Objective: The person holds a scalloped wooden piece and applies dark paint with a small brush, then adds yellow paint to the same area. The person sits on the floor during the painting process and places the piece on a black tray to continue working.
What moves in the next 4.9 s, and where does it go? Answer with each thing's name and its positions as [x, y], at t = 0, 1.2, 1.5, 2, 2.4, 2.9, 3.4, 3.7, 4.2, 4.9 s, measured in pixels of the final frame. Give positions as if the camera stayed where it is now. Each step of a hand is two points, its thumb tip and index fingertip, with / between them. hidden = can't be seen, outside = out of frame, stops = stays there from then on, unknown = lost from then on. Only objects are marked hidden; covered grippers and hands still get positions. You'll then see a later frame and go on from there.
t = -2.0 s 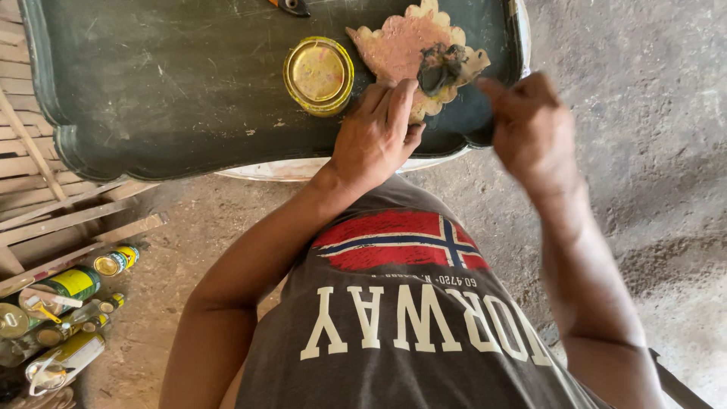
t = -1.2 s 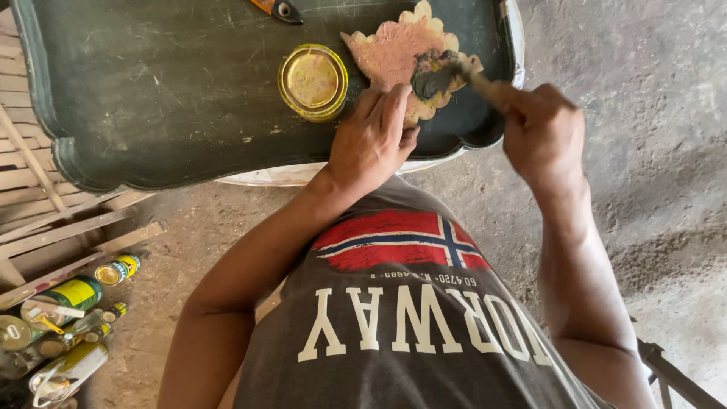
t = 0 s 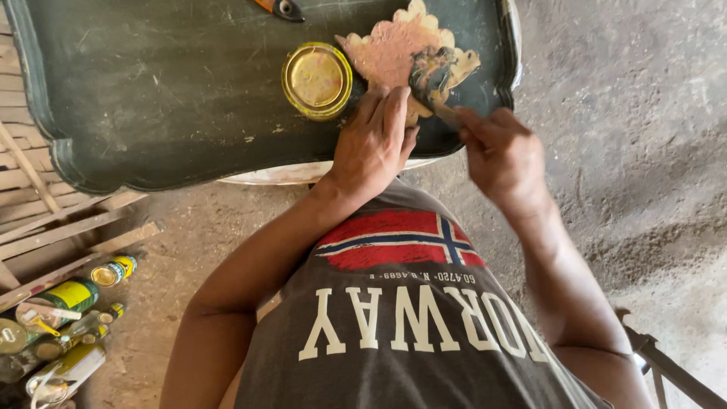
metal palette knife: [445, 112] [439, 99] [447, 107] [467, 90] [446, 110] [466, 71] [440, 92] [441, 91] [456, 119] [492, 133]
scalloped wooden piece: [408, 59] [406, 60] [407, 58] [409, 57] [408, 58] [410, 59] [408, 58] [408, 59] [414, 61] [441, 62]
left hand: [412, 132]/[405, 87] [412, 131]/[404, 89] [413, 128]/[407, 87] [412, 127]/[405, 87] [411, 131]/[405, 89] [412, 131]/[406, 91] [411, 131]/[404, 91] [411, 132]/[404, 92] [414, 133]/[404, 93] [421, 128]/[430, 99]
right hand: [478, 120]/[469, 105] [484, 98]/[463, 96] [494, 107]/[470, 104] [492, 106]/[480, 91] [478, 121]/[465, 103] [482, 88]/[473, 75] [469, 101]/[460, 91] [472, 100]/[459, 88] [470, 146]/[466, 127] [508, 161]/[514, 140]

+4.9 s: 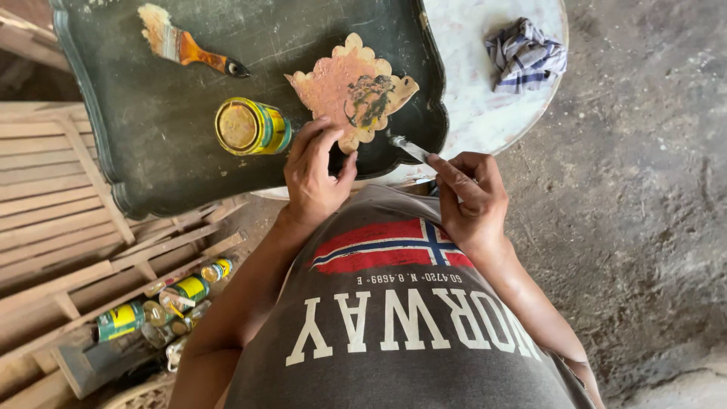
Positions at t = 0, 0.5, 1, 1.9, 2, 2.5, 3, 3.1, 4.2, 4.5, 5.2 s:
metal palette knife: [416, 151] [414, 157] [463, 194] [513, 81] [502, 71] [418, 85] [402, 88] [403, 85] [407, 92] [395, 86] [408, 84]
scalloped wooden piece: [351, 92] [349, 89] [344, 94] [350, 92] [353, 82] [351, 85] [351, 82] [349, 82] [357, 76] stops
left hand: [352, 152]/[338, 129] [353, 146]/[333, 125] [361, 145]/[318, 125] [365, 141]/[328, 122] [364, 142]/[328, 125] [373, 134]/[329, 121] [372, 134]/[319, 116] [371, 133]/[318, 116] [370, 131]/[323, 118] stops
right hand: [444, 177]/[434, 157] [452, 174]/[441, 154] [487, 208]/[478, 194] [559, 88]/[541, 79] [545, 77]/[527, 67] [471, 74]/[446, 71] [438, 76]/[415, 81] [443, 67]/[418, 74] [441, 78]/[419, 80] [441, 85]/[408, 88] [459, 89]/[419, 86]

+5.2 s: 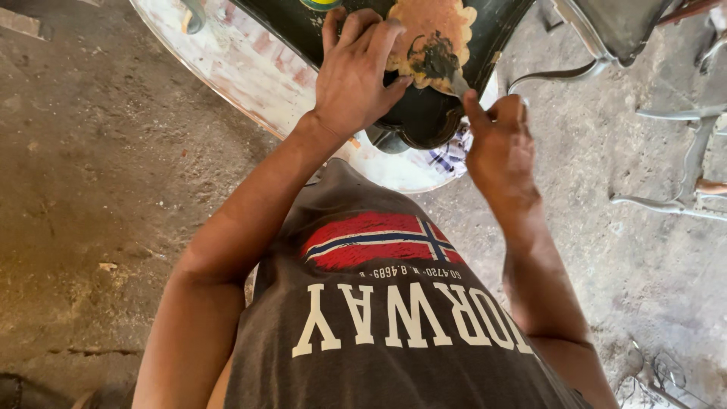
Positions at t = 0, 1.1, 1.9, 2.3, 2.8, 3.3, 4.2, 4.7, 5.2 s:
metal palette knife: [459, 83] [442, 41] [446, 58] [440, 56] [455, 25] [474, 39] hidden hidden hidden
small yellow paint can: [321, 3] [321, 3] [321, 3] [321, 3] [321, 3] outside outside outside outside
scalloped wooden piece: [432, 38] [427, 36] [425, 33] [422, 31] [389, 49] stops
left hand: [405, 79]/[401, 30] [404, 82]/[400, 31] [404, 77]/[401, 31] [402, 79]/[402, 31] [388, 21]/outside outside outside outside outside
right hand: [481, 123]/[465, 93] [473, 41]/[455, 35] [483, 75]/[471, 64] [484, 77]/[466, 63] [496, 53]/[485, 38] [479, 98]/[481, 73] outside outside outside

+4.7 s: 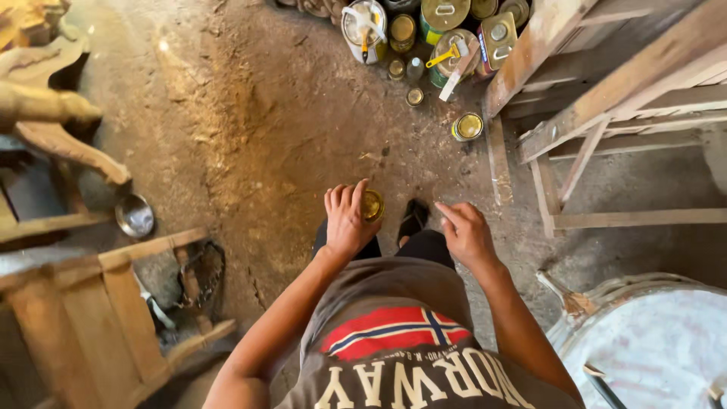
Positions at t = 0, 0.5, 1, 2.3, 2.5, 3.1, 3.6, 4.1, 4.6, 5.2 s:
small yellow paint can: [369, 206] [384, 103] [400, 94] [388, 65] stops
left hand: [377, 218]/[364, 178] [384, 102]/[390, 81] [395, 102]/[401, 81] outside outside outside outside outside outside outside
right hand: [445, 220]/[438, 202] [399, 155]/[402, 144] [385, 170]/[388, 160] outside outside outside outside outside outside outside

